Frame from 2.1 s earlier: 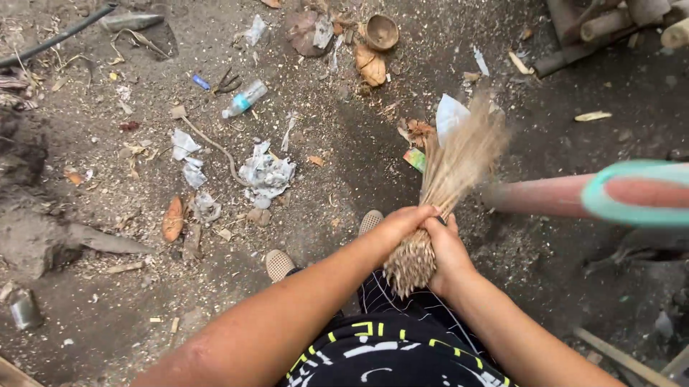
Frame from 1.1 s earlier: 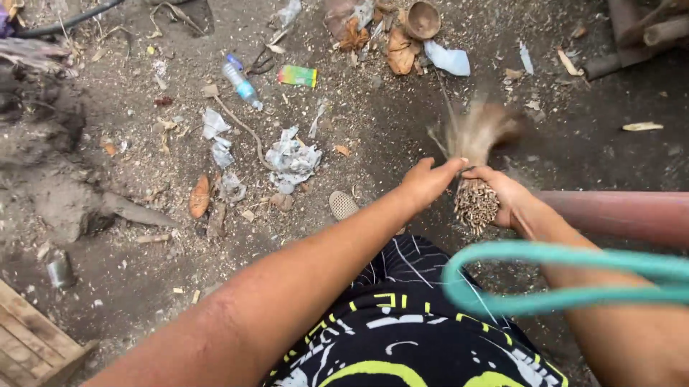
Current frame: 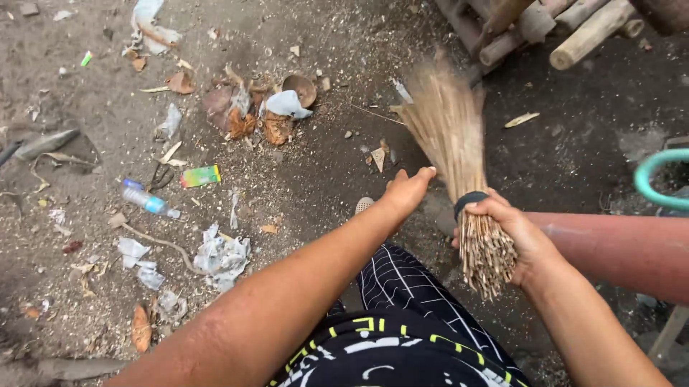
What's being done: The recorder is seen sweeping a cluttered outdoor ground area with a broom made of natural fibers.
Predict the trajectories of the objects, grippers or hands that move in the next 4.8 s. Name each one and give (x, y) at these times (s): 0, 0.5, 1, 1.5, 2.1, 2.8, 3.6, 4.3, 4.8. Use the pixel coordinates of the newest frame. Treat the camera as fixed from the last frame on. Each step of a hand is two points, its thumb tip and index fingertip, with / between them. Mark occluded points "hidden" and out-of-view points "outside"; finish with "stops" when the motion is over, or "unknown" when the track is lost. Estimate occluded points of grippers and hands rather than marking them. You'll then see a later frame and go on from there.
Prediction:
natural fiber stick broom: (461, 167) (411, 156) (426, 95) (405, 49) outside (286, 91) (224, 163) (165, 192) (212, 347)
left hand: (433, 167)/(402, 169) (413, 153)/(405, 171) (378, 108)/(376, 129) (361, 56)/(364, 83) (356, 0)/(371, 24) (317, 35)/(306, 86) (253, 132)/(237, 163) (212, 230)/(206, 209) (196, 321)/(214, 301)
right hand: (472, 207)/(467, 193) (431, 186)/(422, 180) (421, 106)/(415, 120) (429, 77)/(424, 71) outside (327, 66)/(313, 83) (267, 142)/(237, 130) (223, 244)/(210, 193) (223, 327)/(234, 329)

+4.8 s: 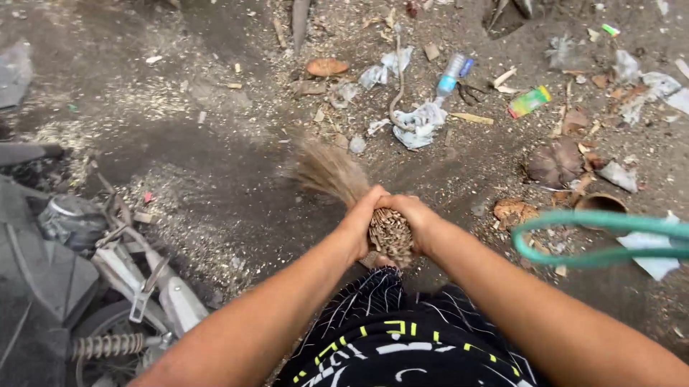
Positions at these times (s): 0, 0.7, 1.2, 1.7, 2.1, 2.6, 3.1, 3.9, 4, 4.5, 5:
natural fiber stick broom: (355, 193) (332, 68) (402, 49) outside (285, 31) outside (271, 23) outside outside outside outside
crumpled white plastic bag: (420, 124) outside (623, 66) stops
oval orange dry leaf: (327, 67) (327, 67) (327, 67) (310, 30) outside hidden hidden hidden hidden hidden hidden
left hand: (386, 186)/(396, 197) (350, 81)/(344, 84) (398, 61)/(406, 79) outside/(281, 7) (285, 39)/(289, 62) outside (255, 29)/(264, 61) outside/(304, 2) outside outside outside
right hand: (373, 207)/(368, 215) (348, 91)/(353, 84) (384, 61)/(379, 70) (273, 24)/(265, 38) (273, 44)/(272, 51) (252, 12)/(288, 17) (239, 21)/(251, 32) outside outside outside outside

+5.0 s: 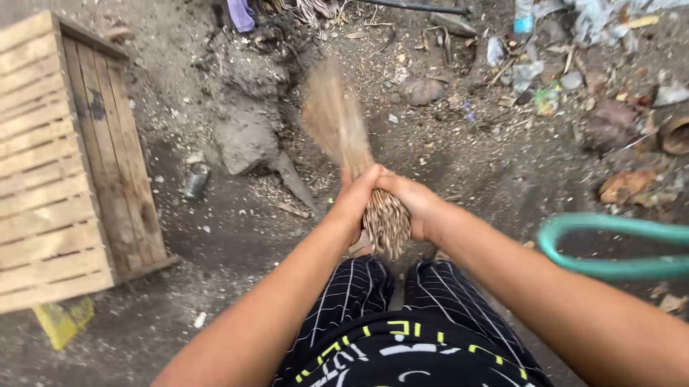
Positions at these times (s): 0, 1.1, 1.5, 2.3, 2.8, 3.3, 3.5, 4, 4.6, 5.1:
natural fiber stick broom: (355, 156) (533, 147) (552, 148) (573, 112) (432, 49) outside (438, 12) (520, 54) outside outside
plastic bottle with blue label: (523, 19) (523, 19) (523, 19) (523, 19) (523, 19) (523, 19) (523, 19) (523, 19) outside outside
small blue plastic piece: (469, 112) (469, 112) (469, 112) (469, 112) (469, 112) (469, 112) (469, 112) (469, 112) (520, 97) (568, 83)
left hand: (378, 169)/(358, 165) (548, 162)/(530, 158) (568, 186)/(519, 158) (576, 146)/(527, 130) (456, 49)/(440, 59) outside/(438, 7) (430, 4)/(437, 43) (538, 73)/(538, 98) outside outside
right hand: (377, 175)/(367, 164) (529, 164)/(515, 160) (562, 191)/(566, 173) (571, 159)/(577, 143) (442, 66)/(423, 71) outside/(416, 22) (437, 16)/(432, 15) (523, 78)/(508, 82) outside outside

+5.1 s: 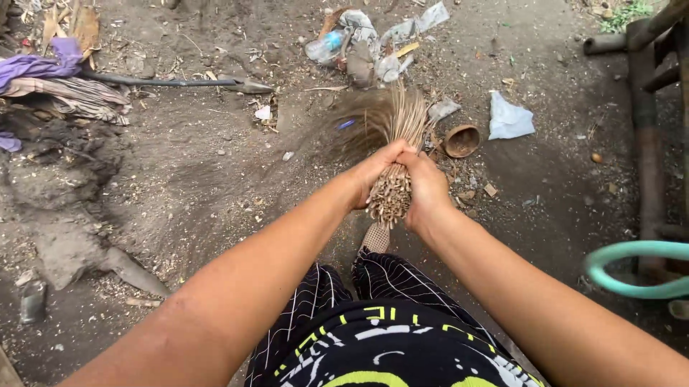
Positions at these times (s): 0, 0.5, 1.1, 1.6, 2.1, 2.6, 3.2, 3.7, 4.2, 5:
natural fiber stick broom: (401, 145) (345, 136) (286, 52) outside outside outside outside outside outside outside
small blue plastic piece: (346, 125) (355, 103) stops
left hand: (413, 150)/(420, 173) (374, 147)/(363, 137) (297, 90)/(295, 80) outside outside outside outside outside outside outside
right hand: (401, 156)/(397, 152) (371, 158)/(366, 152) (293, 99)/(311, 82) outside outside outside outside outside outside outside

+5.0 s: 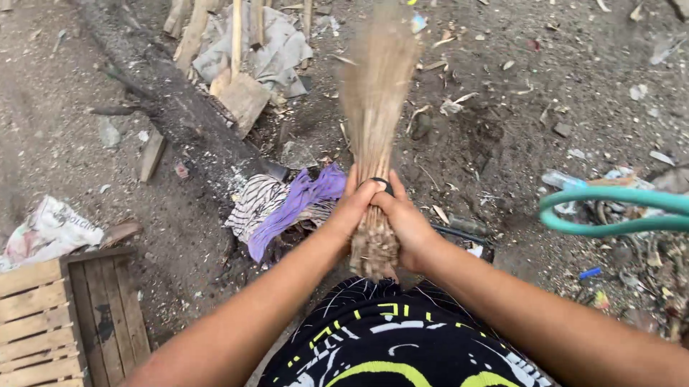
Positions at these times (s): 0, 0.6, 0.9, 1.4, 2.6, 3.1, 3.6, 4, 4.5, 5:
natural fiber stick broom: (374, 145) (441, 142) (372, 145) (496, 132) outside outside outside outside outside outside
plastic bottle with blue label: (565, 183) (565, 183) (565, 183) (565, 183) (565, 183) (565, 183) outside (593, 177) stops
small blue plastic piece: (590, 273) (590, 273) (590, 273) (590, 273) (590, 273) (590, 273) outside (615, 180) stops
left hand: (383, 186)/(368, 165) (428, 176)/(423, 152) (403, 152)/(392, 151) (495, 171)/(497, 176) outside outside outside outside outside outside
right hand: (376, 190)/(390, 169) (422, 187)/(445, 162) (404, 163)/(395, 156) (487, 176)/(500, 156) outside outside outside outside outside outside

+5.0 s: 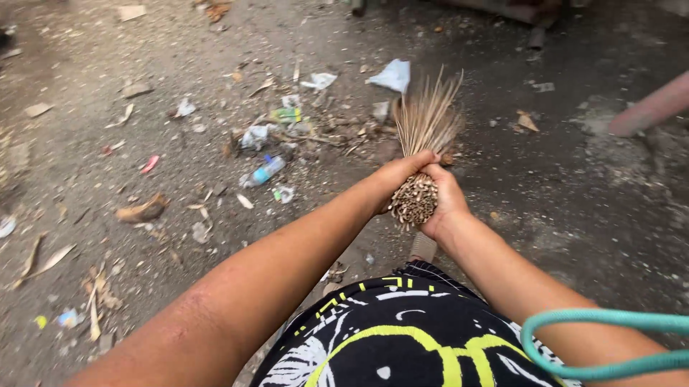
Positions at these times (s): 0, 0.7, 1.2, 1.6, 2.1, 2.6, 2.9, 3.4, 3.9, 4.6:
natural fiber stick broom: (422, 151) (423, 106) (473, 61) (477, 94) (396, 40) (494, 57) (460, 35) (494, 58) (469, 86) (534, 24)
pale blue plastic sheet: (391, 76) (391, 76) (391, 76) (391, 76) (391, 76) (391, 76) outside (353, 36) stops
coconut shell half: (401, 112) (401, 112) (401, 112) (401, 112) outside outside outside (361, 10) stops
round dark brown coconut husk: hidden hidden (374, 25) (320, 75) stops
ragged orange-brown husk piece: (440, 148) (440, 148) (451, 119) (471, 68) (364, 20) outside outside stops
left hand: (435, 155)/(440, 169) (449, 100)/(416, 126) (495, 73)/(454, 89) (486, 90)/(486, 105) (447, 46)/(392, 68) (499, 52)/(498, 76) (518, 27)/(462, 57) (517, 32)/(507, 66) (482, 67)/(484, 99) (533, 2)/(521, 40)
right hand: (422, 163)/(408, 165) (445, 110)/(432, 124) (490, 76)/(476, 75) (475, 84)/(459, 87) (438, 53)/(419, 57) (484, 58)/(470, 64) (505, 52)/(486, 61) (501, 62)/(487, 78) (474, 92)/(459, 101) (529, 32)/(522, 37)

